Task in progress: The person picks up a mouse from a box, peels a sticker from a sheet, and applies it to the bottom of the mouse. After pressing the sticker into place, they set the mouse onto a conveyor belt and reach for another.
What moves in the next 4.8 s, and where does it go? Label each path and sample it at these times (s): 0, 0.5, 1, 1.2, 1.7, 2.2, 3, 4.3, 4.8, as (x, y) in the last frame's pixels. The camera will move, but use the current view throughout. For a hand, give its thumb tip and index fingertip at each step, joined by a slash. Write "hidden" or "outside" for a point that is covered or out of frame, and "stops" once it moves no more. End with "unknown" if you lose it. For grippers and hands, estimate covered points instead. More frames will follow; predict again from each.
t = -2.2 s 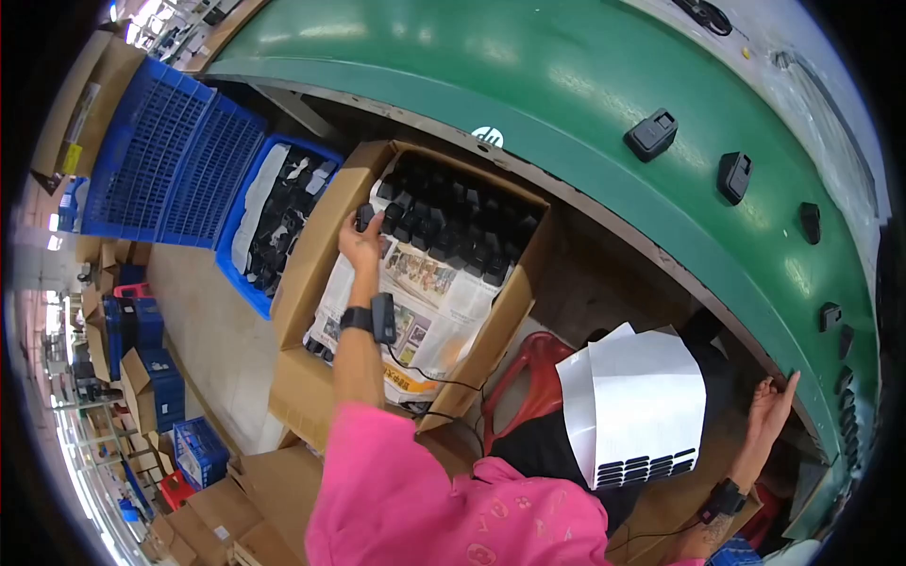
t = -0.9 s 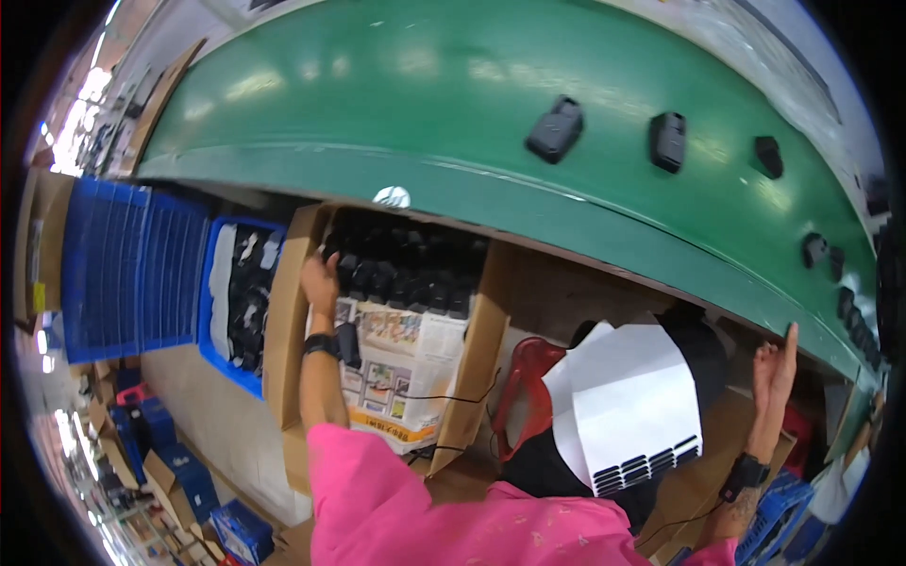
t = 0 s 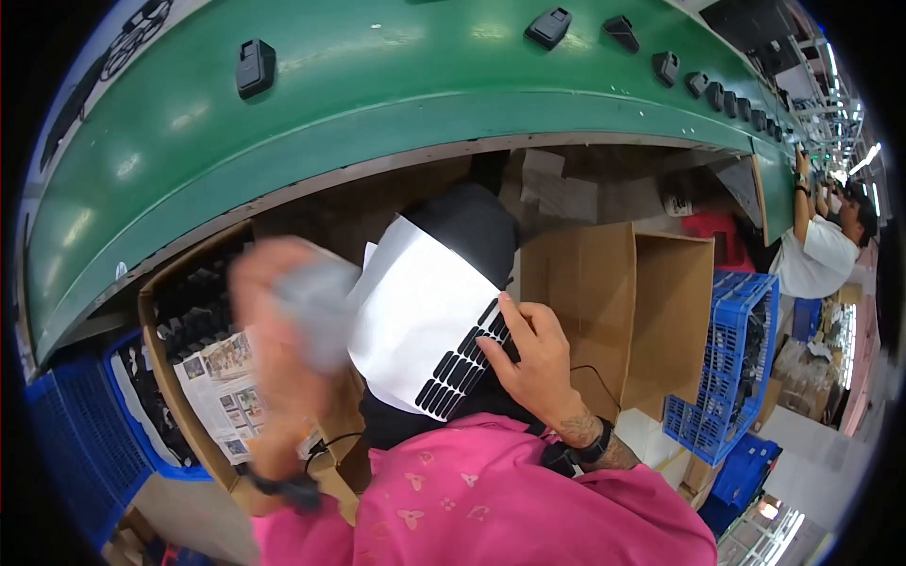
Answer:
black mouse with grey base: (314, 308) (442, 326) (483, 370) (480, 369) (482, 368) (482, 368) (478, 369) (461, 357) (429, 315)
white sheets of black stickers: (429, 320) (421, 302) (432, 313) (432, 313) (432, 313) (432, 313) (432, 313) (432, 313) (442, 321)
black strip sticker: hidden (493, 325) (488, 373) (485, 367) (482, 363) (482, 362) (478, 365) (429, 368) (420, 349)
left hand: (267, 309)/(293, 242) (464, 335)/(444, 286) (500, 382)/(483, 328) (499, 382)/(480, 328) (498, 381)/(480, 330) (500, 379)/(481, 327) (495, 383)/(476, 332) (466, 366)/(448, 309) (359, 293)/(432, 272)
right hand: (493, 341)/(508, 301) (520, 328)/(526, 319) (515, 371)/(525, 364) (512, 368)/(522, 361) (510, 364)/(515, 356) (509, 363)/(514, 355) (505, 361)/(514, 358) (489, 360)/(487, 335) (469, 384)/(472, 352)

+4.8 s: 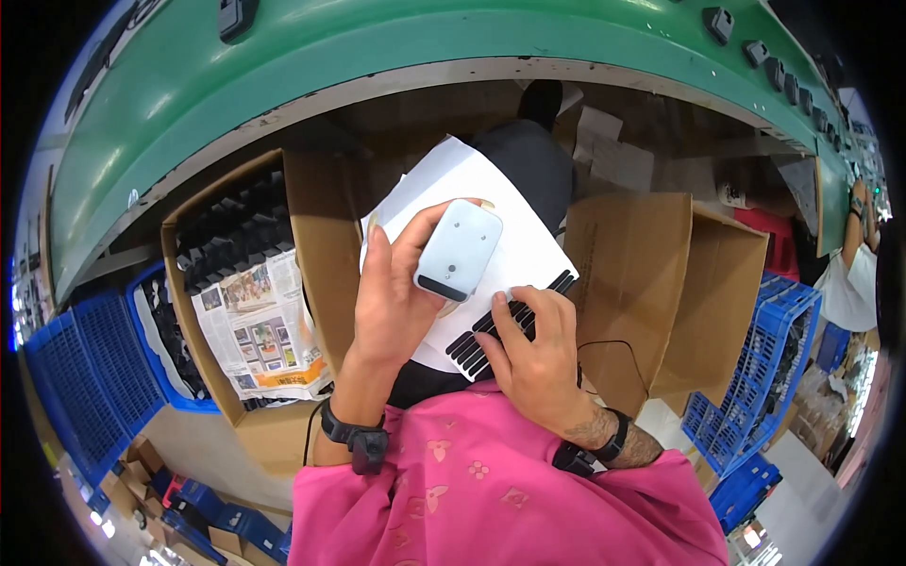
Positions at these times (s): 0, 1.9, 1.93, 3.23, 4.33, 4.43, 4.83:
black mouse with grey base: (459, 250) (511, 343) (511, 343) (502, 343) (292, 267) stops
left hand: (375, 214)/(467, 202) (532, 365)/(522, 288) (532, 364)/(522, 289) (526, 359)/(514, 293) (303, 263)/(287, 264) (297, 265)/(284, 262) (292, 267)/(283, 270)
right hand: (495, 338)/(504, 302) (560, 339)/(568, 325) (558, 339)/(567, 325) (541, 328)/(551, 316) (654, 216)/(650, 221) (645, 217)/(642, 221) (629, 229)/(625, 234)

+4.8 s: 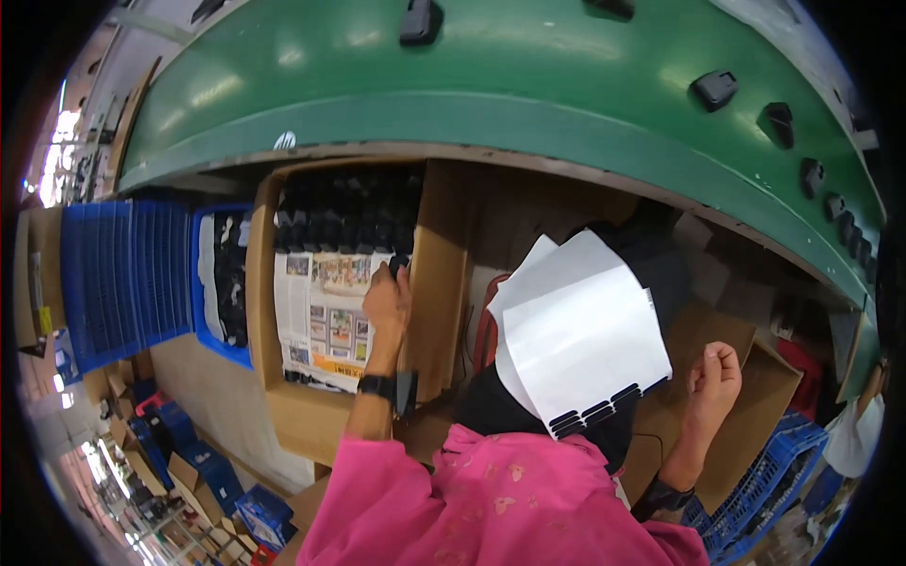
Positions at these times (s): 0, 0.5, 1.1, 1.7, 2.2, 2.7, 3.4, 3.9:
black mouse with grey base: (419, 21) (400, 12) (583, 351) (603, 354) (633, 410) stops
white sheets of black stickers: (582, 333) (583, 337) (574, 323) (615, 336) stops
left hand: (401, 269)/(388, 268) (446, 9)/outside (597, 346)/(607, 302) (619, 383)/(622, 321) (643, 422)/(659, 372) (647, 425)/(657, 381) stops
right hand: (713, 348)/(709, 351) (636, 399)/(654, 377) (606, 394)/(626, 379) (675, 414)/(680, 416) (684, 418)/(685, 419) (676, 421)/(681, 412) (678, 409)/(679, 409) (671, 408)/(678, 407)

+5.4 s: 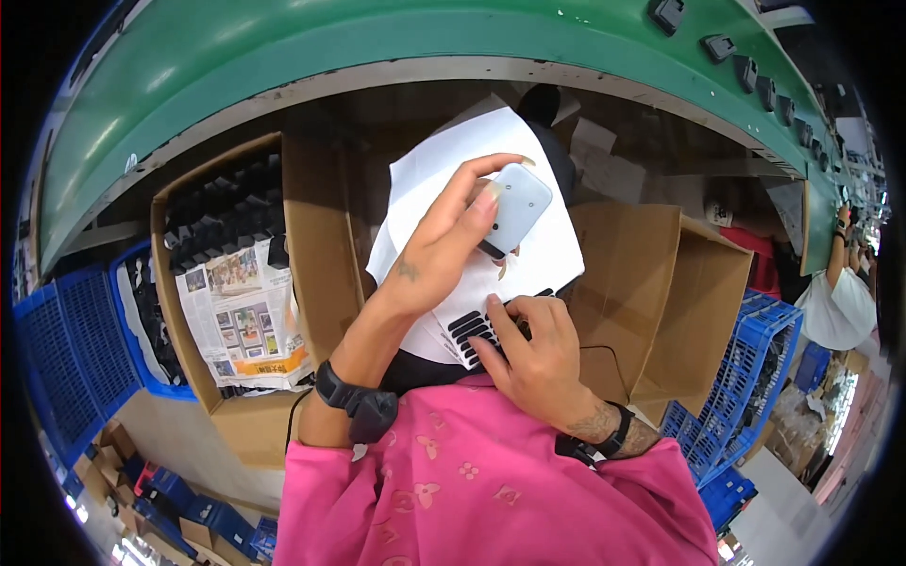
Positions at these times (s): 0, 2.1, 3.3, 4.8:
black mouse with grey base: (512, 209) (533, 320) (530, 318) (523, 316)
white sheets of black stickers: (474, 248) (487, 214) stops
black strip sticker: hidden (559, 314) (544, 306) (536, 302)
left hand: (489, 189)/(522, 169) (548, 345)/(542, 261) (546, 339)/(539, 260) (539, 334)/(537, 263)
right hand: (490, 342)/(500, 304) (603, 309)/(603, 306) (587, 302)/(587, 294) (573, 293)/(573, 286)

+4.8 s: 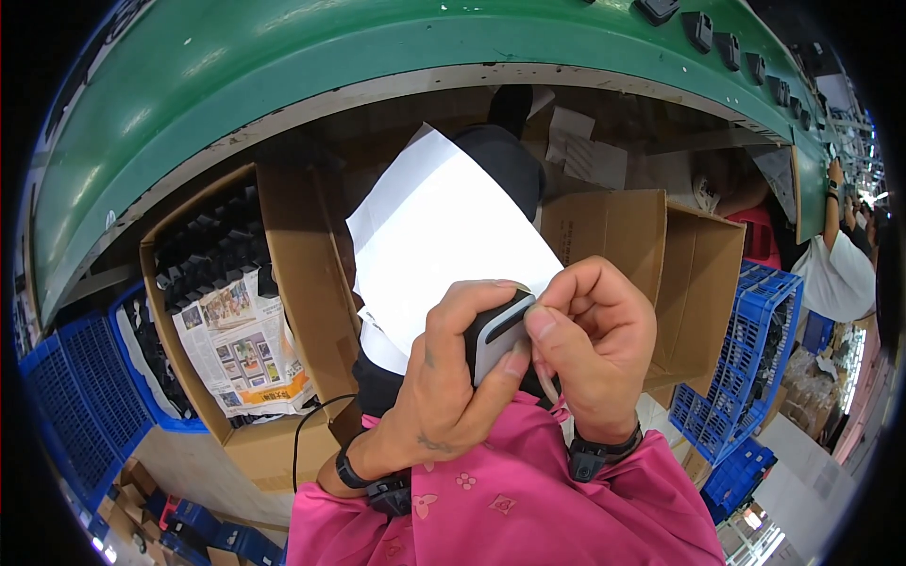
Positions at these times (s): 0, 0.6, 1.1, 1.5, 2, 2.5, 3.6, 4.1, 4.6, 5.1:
black mouse with grey base: (500, 334) (485, 327) (305, 249) (257, 296) (253, 286) stops
black mouse with grey base: hidden hidden hidden hidden hidden outside (425, 282) (493, 338) stops
white sheets of black stickers: (446, 243) (446, 243) (439, 257) (438, 259) (438, 259) (452, 230) (434, 253) (425, 256) stops
black strip sticker: (505, 325) (486, 295) (287, 221) hidden hidden hidden hidden hidden hidden hidden
black strip sticker: hidden hidden hidden hidden hidden hidden (499, 327) (505, 345) (492, 330) (491, 326)
left hand: (516, 353)/(502, 286) (493, 347)/(487, 269) (293, 263)/(276, 208) (262, 293)/(247, 292) (235, 283)/(232, 285) outside (436, 290)/(430, 238) (507, 353)/(501, 285) (505, 349)/(497, 286) (505, 345)/(495, 286)
right hand: (543, 313)/(544, 304) (563, 272)/(552, 290) (566, 239)/(558, 247) (595, 242)/(591, 249) (570, 267)/(577, 249) (548, 274)/(550, 278) (520, 329)/(529, 325) (548, 349)/(563, 341) (534, 337)/(541, 329) (532, 332)/(537, 322)

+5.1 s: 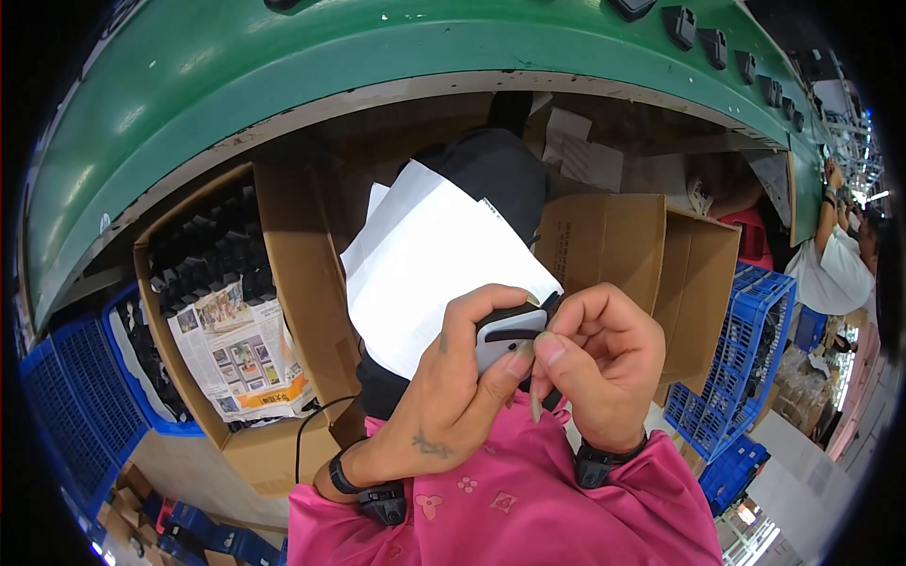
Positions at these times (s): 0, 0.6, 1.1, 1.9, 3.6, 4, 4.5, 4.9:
black mouse with grey base: (508, 340) (506, 337) (498, 334) (496, 317) (515, 349) stops
black strip sticker: (511, 335) (507, 331) (496, 322) hidden hidden hidden hidden hidden
left hand: (523, 353)/(513, 295) (520, 354)/(507, 294) (512, 349)/(500, 293) (500, 320)/(500, 255) (521, 370)/(511, 290) (526, 373)/(516, 301) (525, 369)/(515, 298) (523, 366)/(515, 298)
right hand: (551, 341)/(556, 331) (542, 334)/(550, 328) (542, 316)/(559, 320) (526, 332)/(535, 304) (564, 358)/(578, 352) (561, 352)/(567, 342) (561, 349)/(565, 338) (556, 347)/(561, 336)

